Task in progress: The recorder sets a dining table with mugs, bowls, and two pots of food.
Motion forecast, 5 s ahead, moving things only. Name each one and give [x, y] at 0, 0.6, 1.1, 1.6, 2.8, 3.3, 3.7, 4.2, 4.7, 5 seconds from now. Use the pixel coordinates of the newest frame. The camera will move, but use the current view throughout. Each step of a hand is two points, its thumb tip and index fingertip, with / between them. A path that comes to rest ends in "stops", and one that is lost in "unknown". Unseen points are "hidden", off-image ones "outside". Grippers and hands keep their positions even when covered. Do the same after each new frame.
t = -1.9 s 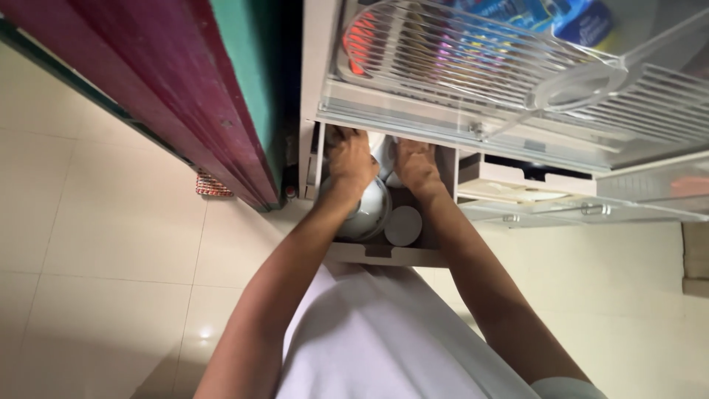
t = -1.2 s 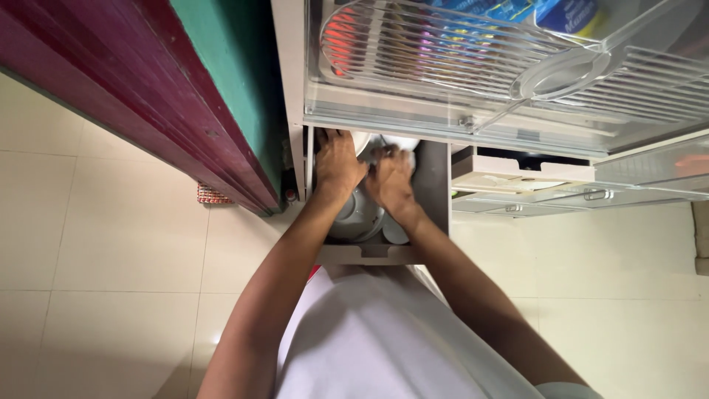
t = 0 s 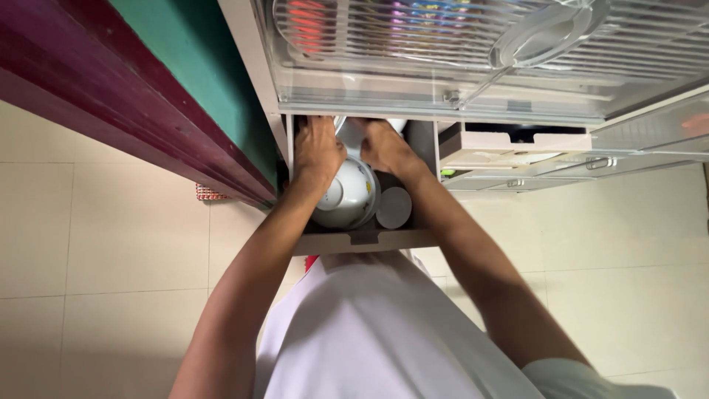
white scalloped bowl: hidden hidden hidden hidden [380, 148] [381, 131] [378, 139] [396, 168] [447, 179] [463, 185]
left hand: [335, 144]/[325, 117] [335, 134]/[326, 112] [339, 137]/[331, 121] [337, 133]/[328, 119] [341, 137]/[329, 117] [341, 135]/[330, 117] [341, 135]/[328, 119] [345, 143]/[336, 126] [347, 148]/[336, 131] [352, 154]/[327, 109]
right hand: [366, 147]/[344, 115] [350, 150]/[354, 114] [357, 150]/[357, 110] [354, 152]/[356, 135] [372, 148]/[377, 141] [363, 166]/[367, 157] [364, 184]/[368, 175] [415, 184]/[424, 185] [490, 197]/[495, 206] [517, 199]/[513, 213]

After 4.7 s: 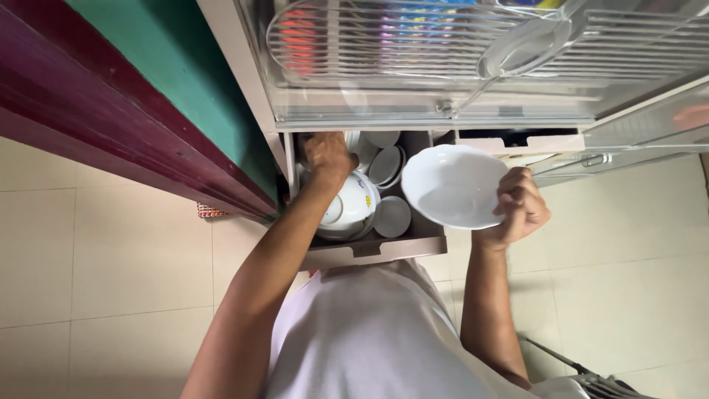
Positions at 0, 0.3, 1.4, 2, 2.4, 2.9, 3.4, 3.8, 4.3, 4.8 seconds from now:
white scalloped bowl: [455, 186] [472, 192] [507, 212] [664, 330] outside outside outside outside outside outside
beige drawer of white crockery: [364, 199] [364, 199] [368, 191] [405, 172] hidden hidden hidden hidden hidden hidden
left hand: [352, 159]/[341, 144] [357, 165]/[331, 123] [381, 253]/[374, 225] [420, 198]/[398, 182] outside outside outside outside outside outside
right hand: [500, 202]/[505, 211] [526, 202]/[523, 216] [585, 227]/[555, 233] outside/[687, 375] outside outside outside outside outside outside

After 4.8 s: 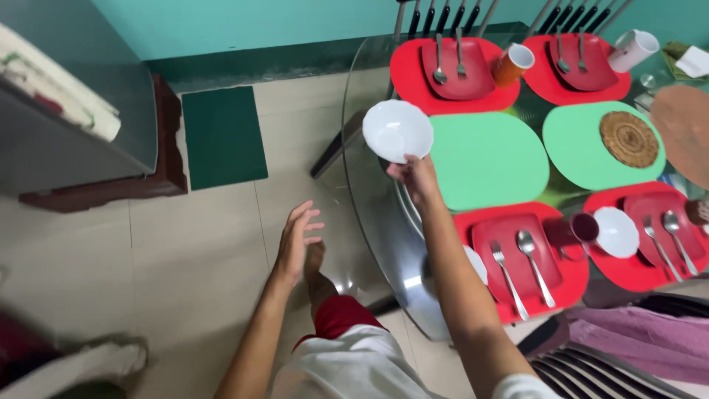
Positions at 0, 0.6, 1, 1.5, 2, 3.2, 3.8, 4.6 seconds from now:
white scalloped bowl: [398, 131] [401, 86] [402, 87] [402, 87] hidden hidden hidden hidden
left hand: [304, 214]/[311, 202] [321, 99]/[330, 103] [335, 75]/[348, 90] [412, 161]/[418, 196] outside outside outside outside
right hand: [406, 153]/[406, 141] [400, 102]/[401, 99] [405, 108]/[400, 112] [439, 250]/[443, 232] outside outside outside outside

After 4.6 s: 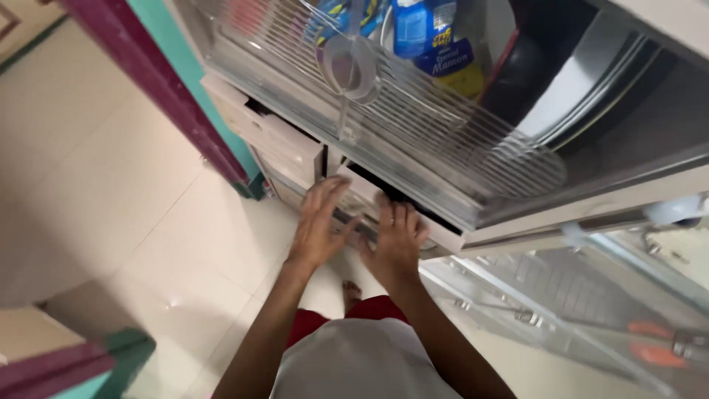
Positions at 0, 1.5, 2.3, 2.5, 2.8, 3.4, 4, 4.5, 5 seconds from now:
cream plastic bowl: hidden [382, 220] [386, 227] [386, 215] [412, 219] [383, 338] outside outside outside
beige drawer of cream and black bowls: [393, 211] [381, 251] [378, 248] [375, 247] [376, 247] [388, 205] hidden hidden hidden
left hand: [359, 219]/[349, 181] [300, 278]/[300, 251] [300, 281]/[302, 253] [301, 281]/[301, 254] [305, 280]/[306, 253] [353, 205]/[355, 178] outside outside outside
right hand: [361, 239]/[382, 196] [390, 229]/[411, 216] [398, 229]/[403, 237] [430, 214]/[423, 218] [489, 237]/[455, 223] [397, 390]/[395, 398] outside outside outside

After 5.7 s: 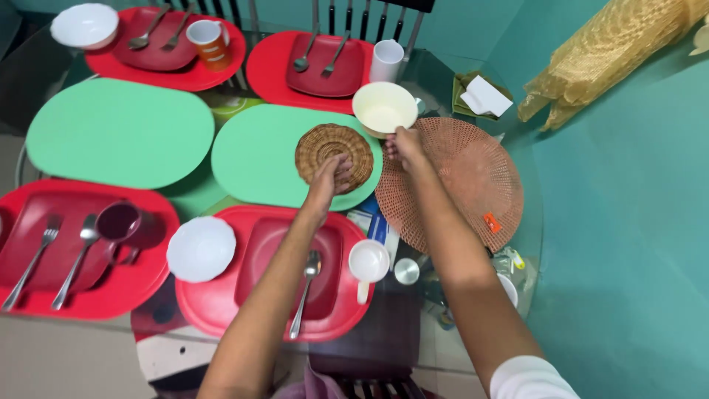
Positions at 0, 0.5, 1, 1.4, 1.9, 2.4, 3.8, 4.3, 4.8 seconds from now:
cream plastic bowl: [384, 109] [371, 93] [381, 99] [381, 99] [381, 99] hidden hidden hidden hidden
left hand: [334, 159]/[347, 155] [325, 167]/[337, 162] [319, 194]/[334, 186] [373, 368]/[411, 339] outside outside outside outside outside
right hand: [397, 129]/[391, 136] [383, 116]/[375, 123] [401, 141]/[394, 153] outside outside outside outside outside outside

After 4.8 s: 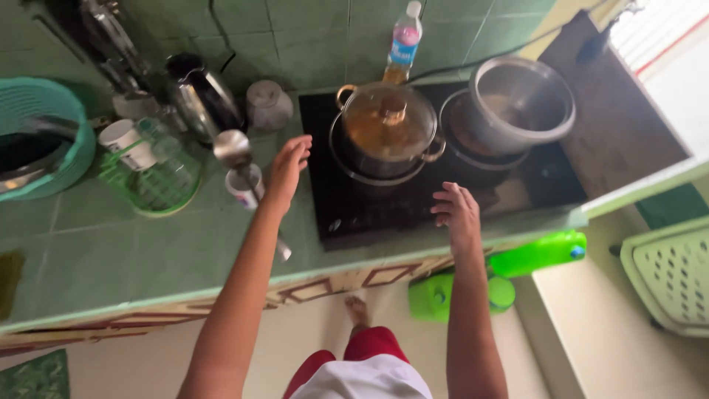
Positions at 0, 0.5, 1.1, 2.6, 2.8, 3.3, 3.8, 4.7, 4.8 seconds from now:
steel soup pot with glass lid: [388, 129] [390, 127] [384, 130] outside outside hidden hidden hidden hidden
left hand: [300, 146]/[310, 139] [334, 89]/[340, 101] [332, 93]/[328, 105] outside unknown
right hand: [454, 185]/[443, 183] [445, 142]/[435, 155] [447, 133]/[438, 147] outside outside unknown

